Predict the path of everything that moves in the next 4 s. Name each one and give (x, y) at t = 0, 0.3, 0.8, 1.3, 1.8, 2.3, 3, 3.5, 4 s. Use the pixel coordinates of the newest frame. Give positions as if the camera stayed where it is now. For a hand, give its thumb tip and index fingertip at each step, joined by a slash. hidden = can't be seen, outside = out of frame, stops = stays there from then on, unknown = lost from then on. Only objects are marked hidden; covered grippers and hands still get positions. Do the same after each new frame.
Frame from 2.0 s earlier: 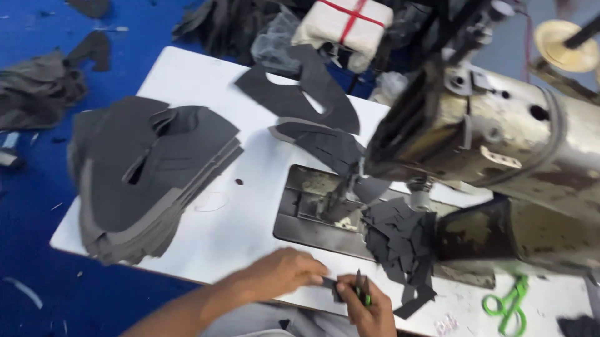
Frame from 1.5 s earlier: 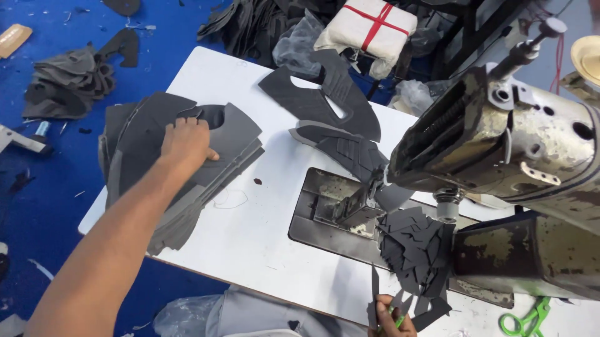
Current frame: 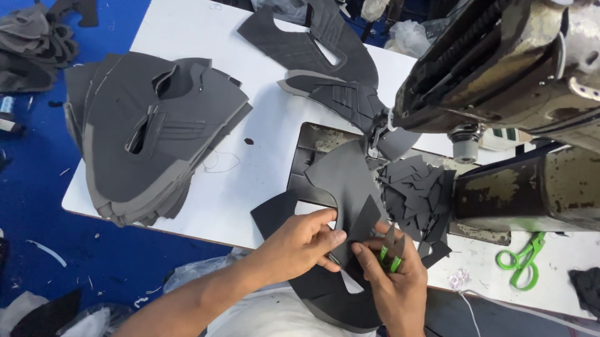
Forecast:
green thread snips: (391, 251) (389, 250) (413, 227) (394, 206) (406, 219) (406, 222) (413, 189) (415, 161) (418, 147)
dark gray shoe upper: (337, 234) (339, 235) (347, 238) (330, 216) (339, 232) (342, 235) (358, 214) (358, 190) (357, 180)
left hand: (343, 233)/(336, 237) (344, 243)/(336, 234) (341, 233)/(335, 224) (332, 215)/(328, 208) (341, 230)/(334, 226) (344, 237)/(338, 227) (355, 216)/(348, 206) (356, 190)/(349, 190) (357, 168)/(353, 152)
right hand: (360, 249)/(378, 227) (363, 245)/(377, 227) (387, 223)/(392, 211) (372, 204)/(380, 191) (384, 219)/(391, 208) (382, 220)/(393, 216) (372, 193)/(411, 184) (373, 167)/(412, 161) (374, 150)/(408, 153)

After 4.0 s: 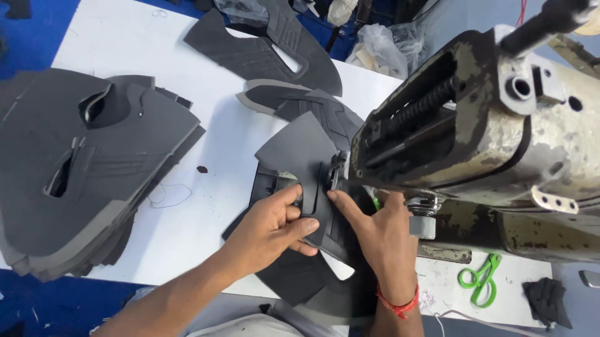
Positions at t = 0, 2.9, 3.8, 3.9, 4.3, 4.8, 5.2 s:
green thread snips: (375, 201) hidden (345, 238) stops
dark gray shoe upper: (314, 229) (312, 120) (312, 120) (312, 120) (311, 109) (317, 88) (322, 90)
dark gray shoe upper: (302, 106) (252, 234) (253, 220) stops
dark gray shoe upper: (272, 51) (272, 51) (272, 51) (272, 51) (272, 51) (265, 27) hidden
left hand: (314, 219)/(311, 198) (275, 197)/(278, 169) (283, 258)/(284, 253) (286, 240)/(290, 226) (328, 169)/(344, 159) (304, 152)/(312, 146) (278, 211)/(282, 200)
right hand: (333, 196)/(369, 195) (390, 331)/(391, 320) (360, 203)/(360, 200) (367, 206)/(360, 201) (358, 208)/(355, 194) (361, 194)/(353, 190) (355, 193)/(345, 189)

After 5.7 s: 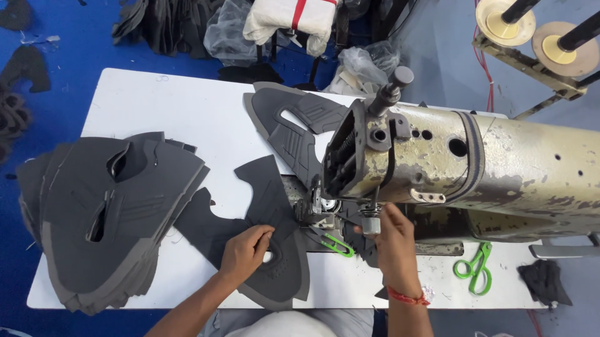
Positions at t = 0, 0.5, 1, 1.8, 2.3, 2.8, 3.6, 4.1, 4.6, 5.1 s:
left hand: (269, 235)/(272, 229) (269, 235)/(270, 230) (269, 235)/(271, 231) (270, 235)/(271, 230) (270, 235)/(271, 230) (270, 234)/(271, 229) (359, 187)/(333, 115) (407, 127)/(384, 103) (402, 111)/(380, 109) (388, 119)/(375, 116)
right hand: (382, 209)/(372, 213) (349, 204)/(343, 207) (356, 209)/(353, 205) (353, 208)/(351, 202) (358, 207)/(349, 201) (343, 207)/(339, 194) (349, 241)/(354, 228) (587, 315)/(580, 301) (494, 227)/(493, 218) (499, 226)/(494, 218)

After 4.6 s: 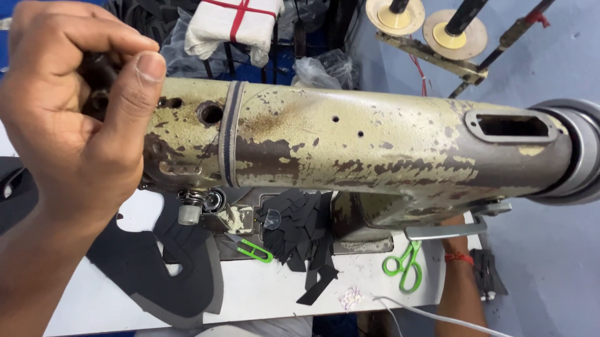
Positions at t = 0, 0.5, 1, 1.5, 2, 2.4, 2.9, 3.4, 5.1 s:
left hand: (151, 64)/(134, 65) (142, 74)/(133, 73) (136, 67)/(126, 62) (145, 76)/(134, 70) (153, 76)/(139, 75) (151, 78)/(137, 75) (156, 79)/(143, 78) (165, 69)/(149, 67) (109, 96)/(109, 83)
right hand: (434, 213)/(434, 204) (435, 210)/(431, 203) (454, 206)/(450, 207) (436, 221)/(430, 215) (451, 223)/(449, 229) (450, 227)/(447, 220) (459, 219)/(462, 222) (439, 216)/(437, 215) (506, 230)/(502, 238)

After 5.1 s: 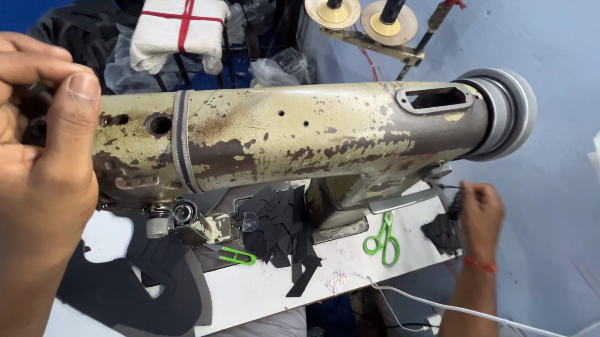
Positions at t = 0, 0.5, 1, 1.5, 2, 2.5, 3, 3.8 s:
coiled black cord: (454, 201) (462, 251) (405, 222) hidden hidden hidden hidden hidden
left hand: (48, 131)/(45, 119) (394, 220)/(396, 230) (403, 225)/(408, 239) (318, 304)/(331, 311) (317, 310)/(328, 312) (316, 310)/(331, 312) (320, 319)/(326, 320) (317, 280)/(320, 277)
right hand: (466, 184)/(464, 192) (493, 233)/(486, 243) (432, 217)/(427, 218) (411, 190)/(412, 186) (384, 197)/(389, 185) (388, 201)/(389, 193) (411, 187)/(407, 194) (404, 200)/(408, 193)

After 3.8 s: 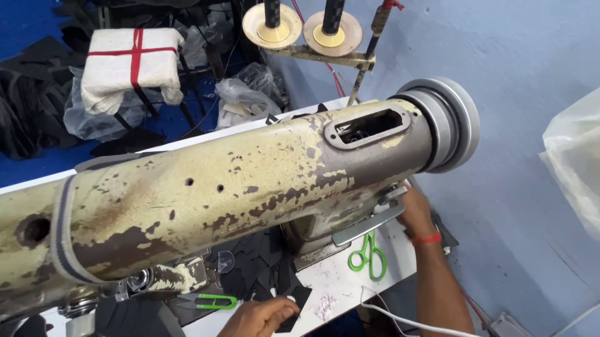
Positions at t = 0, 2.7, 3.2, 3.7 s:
right hand: (382, 202)/(386, 193) (371, 147)/(377, 141) (339, 100)/(345, 92) (397, 193)/(401, 193)

